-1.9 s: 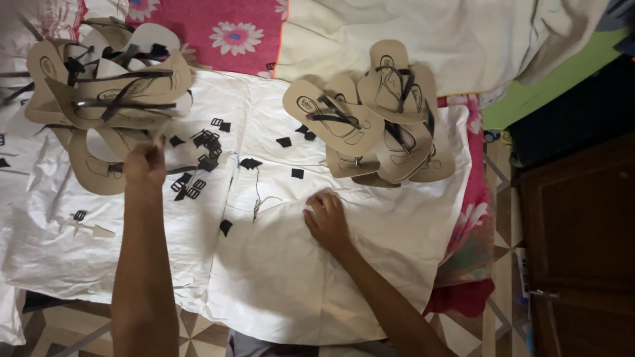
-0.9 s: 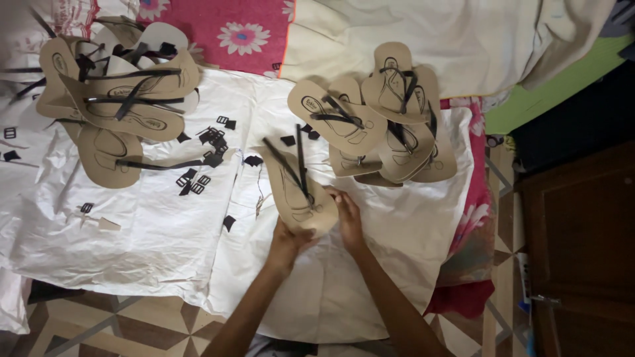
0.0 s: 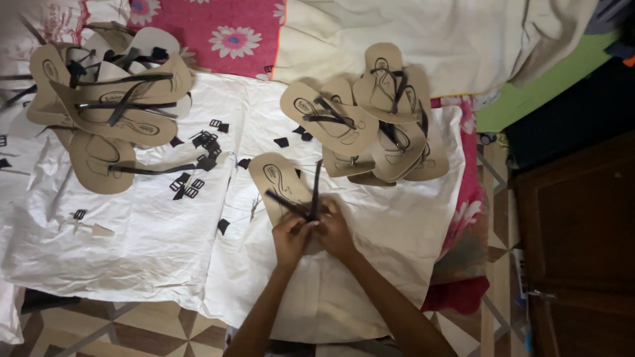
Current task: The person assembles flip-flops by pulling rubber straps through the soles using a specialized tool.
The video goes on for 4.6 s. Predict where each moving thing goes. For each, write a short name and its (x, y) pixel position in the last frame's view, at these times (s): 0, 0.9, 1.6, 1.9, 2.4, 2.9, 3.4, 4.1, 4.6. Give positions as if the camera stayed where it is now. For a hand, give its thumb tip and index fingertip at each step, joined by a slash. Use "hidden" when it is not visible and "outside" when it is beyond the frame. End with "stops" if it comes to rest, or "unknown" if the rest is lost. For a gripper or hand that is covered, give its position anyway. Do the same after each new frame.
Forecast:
beige flip-flop with black strap: (288, 198) (289, 201) (289, 202) (287, 201) (288, 201) (308, 210) (311, 226) (307, 232) (307, 233)
left hand: (314, 221)/(306, 218) (305, 228)/(304, 222) (303, 238)/(302, 232) (302, 235)/(304, 237) (300, 220)/(291, 224) (299, 212)/(294, 192) (298, 197)/(288, 194) (293, 199)/(294, 197) (297, 210)/(297, 206)
right hand: (312, 228)/(310, 214) (312, 215)/(310, 215) (319, 212)/(317, 204) (317, 212)/(316, 216) (313, 211)/(316, 204) (333, 210)/(349, 187) (328, 209)/(324, 197) (335, 232)/(327, 215) (316, 218)/(313, 205)

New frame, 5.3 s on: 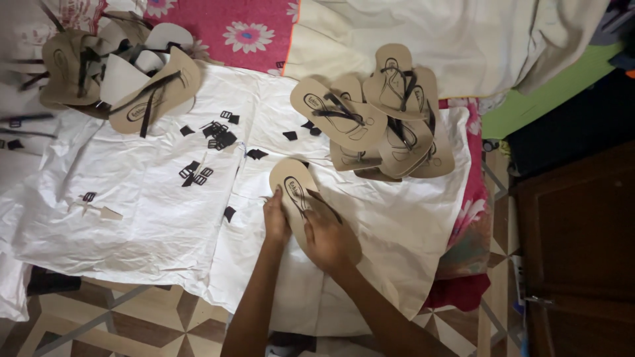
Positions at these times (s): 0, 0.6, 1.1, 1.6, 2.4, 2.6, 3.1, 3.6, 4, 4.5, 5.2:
beige flip-flop with black strap: (311, 211) (313, 211) (310, 211) (311, 211) (313, 177) (338, 139) (352, 118) (357, 122) stops
beige flip-flop with black strap: (157, 94) (157, 94) (157, 94) (157, 94) (157, 94) (157, 94) (157, 94) (157, 94) (171, 83) (171, 82) (225, 113)
left hand: (279, 189)/(291, 190) (281, 192)/(292, 192) (293, 197)/(297, 195) (299, 202)/(300, 194) (300, 165)/(290, 144) (321, 126)/(311, 105) (349, 126)/(336, 103) (254, 121)/(242, 109) (188, 133)/(162, 124) (176, 128)/(145, 119) (179, 130)/(160, 112)
right hand: (307, 222)/(306, 214) (294, 221)/(300, 211) (299, 231)/(313, 207) (311, 223)/(329, 196) (349, 193)/(345, 191) (352, 191)/(344, 195) (351, 187)/(342, 192) (350, 190)/(343, 196) stops

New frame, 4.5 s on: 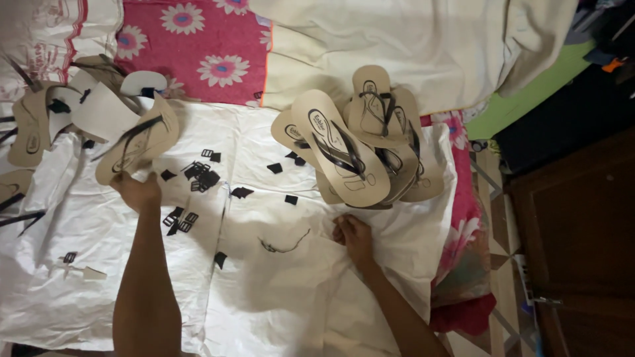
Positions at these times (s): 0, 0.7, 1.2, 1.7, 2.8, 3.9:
beige flip-flop with black strap: (141, 142) (181, 174) (310, 273) (310, 300) (314, 285) (304, 286)
left hand: (157, 173)/(124, 168) (155, 187)/(133, 171) (260, 248)/(259, 249) (285, 269)/(282, 265) (295, 249)/(296, 251) (292, 251)/(295, 256)
right hand: (341, 218)/(335, 224) (340, 220)/(335, 226) (349, 235)/(345, 222) (329, 253)/(323, 242) (327, 263)/(326, 252) (309, 271)/(304, 256)

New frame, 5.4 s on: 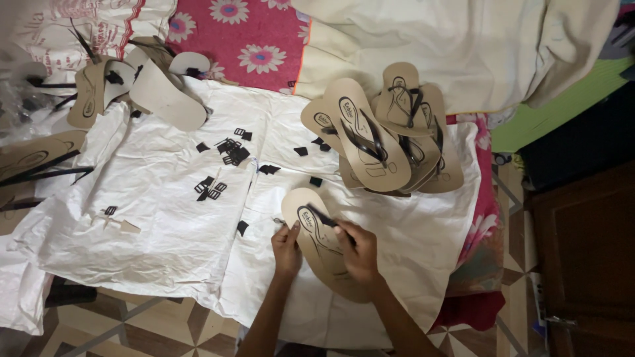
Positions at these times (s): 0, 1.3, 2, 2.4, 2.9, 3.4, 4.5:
beige flip-flop with black strap: (326, 245) (329, 248) (336, 256) (335, 260) (333, 259) (332, 257) (335, 159)
left hand: (296, 225)/(303, 224) (302, 229)/(305, 233) (329, 240)/(324, 231) (312, 249)/(315, 240) (310, 248)/(314, 238) (318, 256)/(304, 238) (313, 156)/(307, 144)
right hand: (335, 229)/(334, 220) (310, 243)/(314, 248) (348, 242)/(350, 232) (348, 249)/(349, 243) (344, 246)/(344, 238) (356, 235)/(349, 235) (362, 231)/(353, 238)

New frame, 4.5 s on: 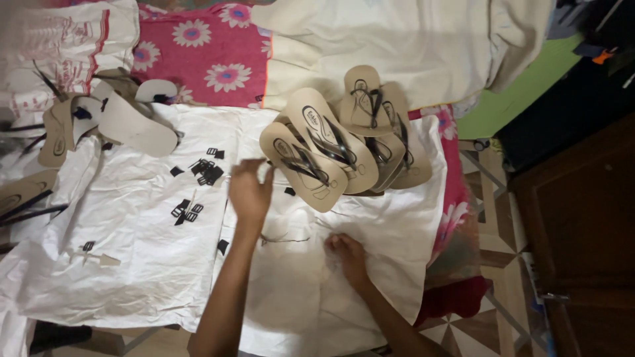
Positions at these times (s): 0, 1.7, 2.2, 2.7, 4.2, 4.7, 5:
beige flip-flop with black strap: (137, 126) (137, 126) (137, 126) (137, 126) (120, 123) (154, 161) (211, 221)

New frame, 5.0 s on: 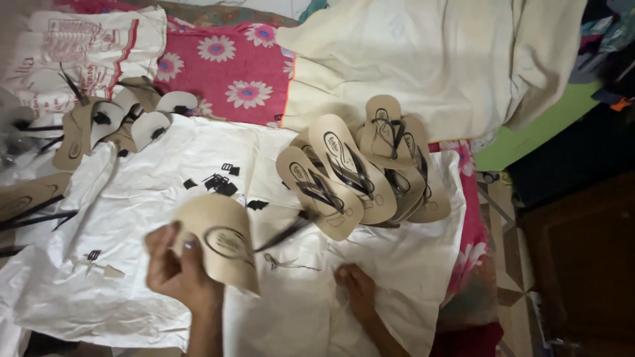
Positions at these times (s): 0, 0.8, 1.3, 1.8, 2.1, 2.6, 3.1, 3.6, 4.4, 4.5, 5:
beige flip-flop with black strap: (220, 241) (280, 287) (311, 223) (303, 215) (301, 232) (299, 234) (297, 231) (297, 235) (311, 248) (309, 248) (303, 251)
left hand: (190, 238)/(180, 227) (261, 262)/(277, 248) (261, 214)/(246, 198) (318, 246)/(323, 229) (310, 234)/(309, 223) (321, 237)/(313, 239) (309, 246)/(302, 228) (292, 235)/(270, 231) (302, 228)/(300, 223) (299, 225)/(299, 223) (290, 227)/(289, 223)
right hand: (343, 271)/(339, 276) (342, 265)/(326, 249) (349, 256)/(350, 249) (330, 240)/(328, 229) (321, 233)/(322, 231) (327, 235)/(322, 236) (334, 237)/(328, 243) (331, 224)/(325, 212) (331, 231)/(330, 221) (330, 234)/(328, 225) (332, 245)/(328, 234)

